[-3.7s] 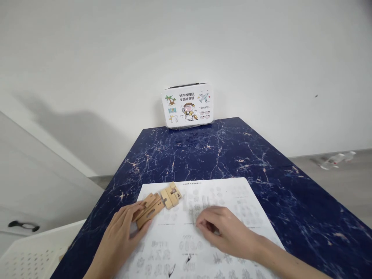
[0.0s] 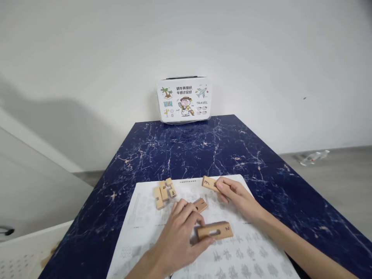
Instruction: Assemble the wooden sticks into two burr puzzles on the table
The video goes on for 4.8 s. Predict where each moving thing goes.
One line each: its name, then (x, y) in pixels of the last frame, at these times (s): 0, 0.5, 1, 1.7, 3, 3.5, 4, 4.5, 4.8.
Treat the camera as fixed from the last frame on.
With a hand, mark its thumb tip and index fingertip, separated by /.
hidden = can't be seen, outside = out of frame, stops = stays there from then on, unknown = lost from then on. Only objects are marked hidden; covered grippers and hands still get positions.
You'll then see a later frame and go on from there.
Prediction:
flat brown slotted wooden stick marked 2: (214, 231) (202, 211) (183, 187) (188, 189) (185, 189) (185, 190) (200, 206) stops
flat brown notched wooden stick marked 3: (215, 185) (214, 181) (203, 191) (203, 196) (199, 198) (198, 201) (194, 204) stops
left hand: (211, 240)/(203, 230) (194, 208)/(196, 216) (184, 192)/(187, 188) (186, 200)/(189, 189) (185, 194)/(186, 184) (179, 192)/(190, 186) (198, 207)/(199, 227) (203, 208)/(209, 204) (203, 207)/(210, 202)
right hand: (217, 183)/(223, 197) (217, 179)/(217, 192) (207, 194)/(203, 202) (205, 200)/(203, 208) (203, 206)/(201, 212) (201, 210)/(206, 224) (201, 212)/(213, 229) (200, 213)/(210, 232) (200, 213)/(203, 229)

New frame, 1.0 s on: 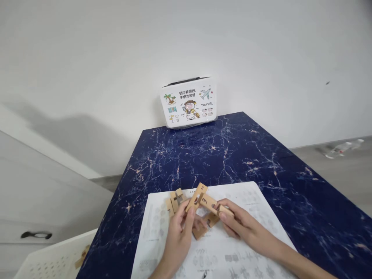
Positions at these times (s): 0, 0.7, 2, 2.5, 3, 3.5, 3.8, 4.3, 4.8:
flat brown slotted wooden stick marked 2: (195, 201) (200, 203) (197, 204) (197, 205) (214, 222) (213, 223) (212, 223) (211, 221) (195, 211)
flat brown notched wooden stick marked 3: (216, 207) (216, 212) (213, 214) (211, 216) (207, 219) (206, 221) (206, 220) (206, 220) (189, 209)
left hand: (196, 208)/(199, 201) (199, 215)/(201, 202) (198, 210)/(198, 197) (191, 208)/(202, 199) (212, 224)/(215, 243) (217, 227)/(223, 219) (217, 226)/(224, 217) (216, 225)/(222, 216) (191, 204)/(203, 203)
right hand: (221, 212)/(217, 218) (219, 217)/(217, 223) (217, 224)/(215, 228) (215, 227)/(222, 241) (215, 229)/(229, 247) (215, 231)/(227, 249) (215, 230)/(219, 247) (216, 230)/(221, 247) (220, 213)/(222, 224)

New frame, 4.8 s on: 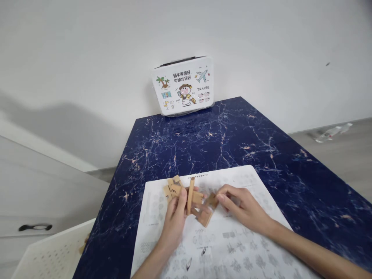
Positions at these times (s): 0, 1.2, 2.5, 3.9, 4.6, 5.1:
flat brown slotted wooden stick marked 2: (191, 195) (193, 205) (201, 219) hidden (205, 217) (206, 221)
flat brown notched wooden stick marked 3: (185, 194) (189, 201) (203, 219) hidden (204, 218) (205, 221)
flat brown notched wooden stick: (208, 209) (219, 185) (206, 226) (201, 227) (206, 225) (203, 222)
left hand: (187, 189)/(199, 188) (180, 184)/(199, 196) (193, 199)/(209, 197) unknown
right hand: (216, 196)/(218, 205) (222, 186)/(221, 198) (215, 216)/(214, 211) (210, 216)/(206, 222) (211, 215)/(195, 206) (213, 213)/(195, 204)

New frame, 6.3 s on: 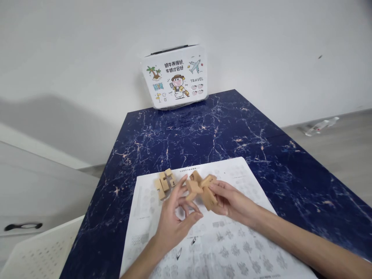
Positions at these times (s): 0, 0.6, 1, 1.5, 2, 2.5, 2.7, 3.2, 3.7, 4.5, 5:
flat brown slotted wooden stick marked 2: (203, 192) (226, 161) (231, 157) stops
flat brown notched wooden stick marked 3: (202, 191) (226, 161) (231, 157) stops
flat brown notched wooden stick: (201, 188) (227, 161) (232, 157) stops
short pale notched wooden stick marked 1: (160, 189) (160, 189) (165, 190) (170, 190) (174, 191) (175, 193) (175, 193) (175, 198) (174, 191) (165, 185) (178, 194)
short pale notched wooden stick marked 2: (164, 181) (164, 181) (166, 183) (173, 185) (180, 189) (179, 190) (179, 190) (181, 195) (185, 194) stops
short pale notched wooden stick marked 3: (171, 177) (171, 177) (172, 178) (178, 181) (187, 187) (186, 187) (187, 192) (192, 198) (195, 192) (198, 191) (197, 202)
left hand: (200, 208)/(186, 176) (189, 195)/(190, 185) (177, 187)/(174, 179) (185, 190)/(179, 171) (176, 202)/(173, 175) (179, 203)/(178, 181) (179, 204)/(178, 181) (181, 206)/(180, 184) (174, 203)/(172, 181) (158, 181)/(176, 186) (171, 194)/(187, 201)
right hand: (209, 184)/(208, 192) (220, 165)/(220, 170) (214, 173)/(219, 183) (212, 175)/(217, 180) (201, 202)/(194, 184) (194, 213)/(183, 193) (195, 210)/(187, 199) (195, 213)/(190, 188) (198, 205)/(192, 182) (201, 202)/(196, 179) (206, 216)/(193, 189)

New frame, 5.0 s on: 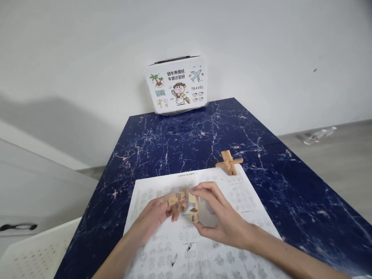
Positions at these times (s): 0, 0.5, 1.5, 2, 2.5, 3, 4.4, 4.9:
short pale notched wooden stick marked 1: (176, 199) (173, 200) (170, 199) (169, 196) (166, 195) (169, 201) (172, 209) (174, 212)
short pale notched wooden stick marked 2: (183, 201) (183, 201) (183, 201) (183, 201) (184, 200) (179, 195) (178, 202) (177, 204)
short pale notched wooden stick marked 3: (194, 208) (181, 206) (169, 201) (165, 195) (162, 193) (166, 196) (170, 201) (170, 206)
left hand: (169, 199)/(184, 206) (166, 202)/(183, 203) (162, 204)/(174, 210) (169, 198)/(178, 200) (165, 195)/(168, 201) (167, 197)/(172, 197) (168, 198)/(176, 197) (169, 200)/(178, 201)
right hand: (202, 222)/(190, 195) (187, 217)/(177, 193) (173, 212)/(160, 192) (179, 205)/(170, 182) (192, 196)/(192, 198) (186, 187)/(192, 193) (186, 199)/(181, 206) (184, 201)/(179, 210)

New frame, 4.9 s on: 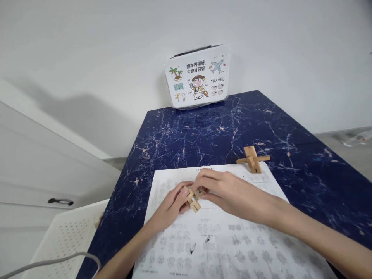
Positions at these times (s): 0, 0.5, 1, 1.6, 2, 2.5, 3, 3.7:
short pale notched wooden stick marked 1: (192, 201) (193, 204) (193, 205) (188, 205) (187, 206) (201, 162) (232, 164) (232, 164)
short pale notched wooden stick marked 2: (198, 192) (194, 194) (192, 196) (185, 200) (187, 202) (201, 161) (232, 163) (232, 163)
short pale notched wooden stick marked 3: (188, 195) (188, 198) (184, 198) (184, 200) (186, 206) (201, 163) (232, 165) (232, 165)
left hand: (189, 188)/(197, 191) (187, 189)/(192, 192) (201, 215)/(196, 189) (197, 223)/(193, 181) (198, 227)/(196, 183) (187, 191)/(184, 171) (191, 192)/(192, 180) (199, 209)/(204, 210)
right hand: (204, 190)/(200, 198) (204, 193)/(192, 198) (194, 201)/(188, 203) (193, 199)/(196, 202) (189, 188)/(199, 210) (204, 162)/(209, 174) (227, 173)/(223, 177) (248, 238)/(243, 238)

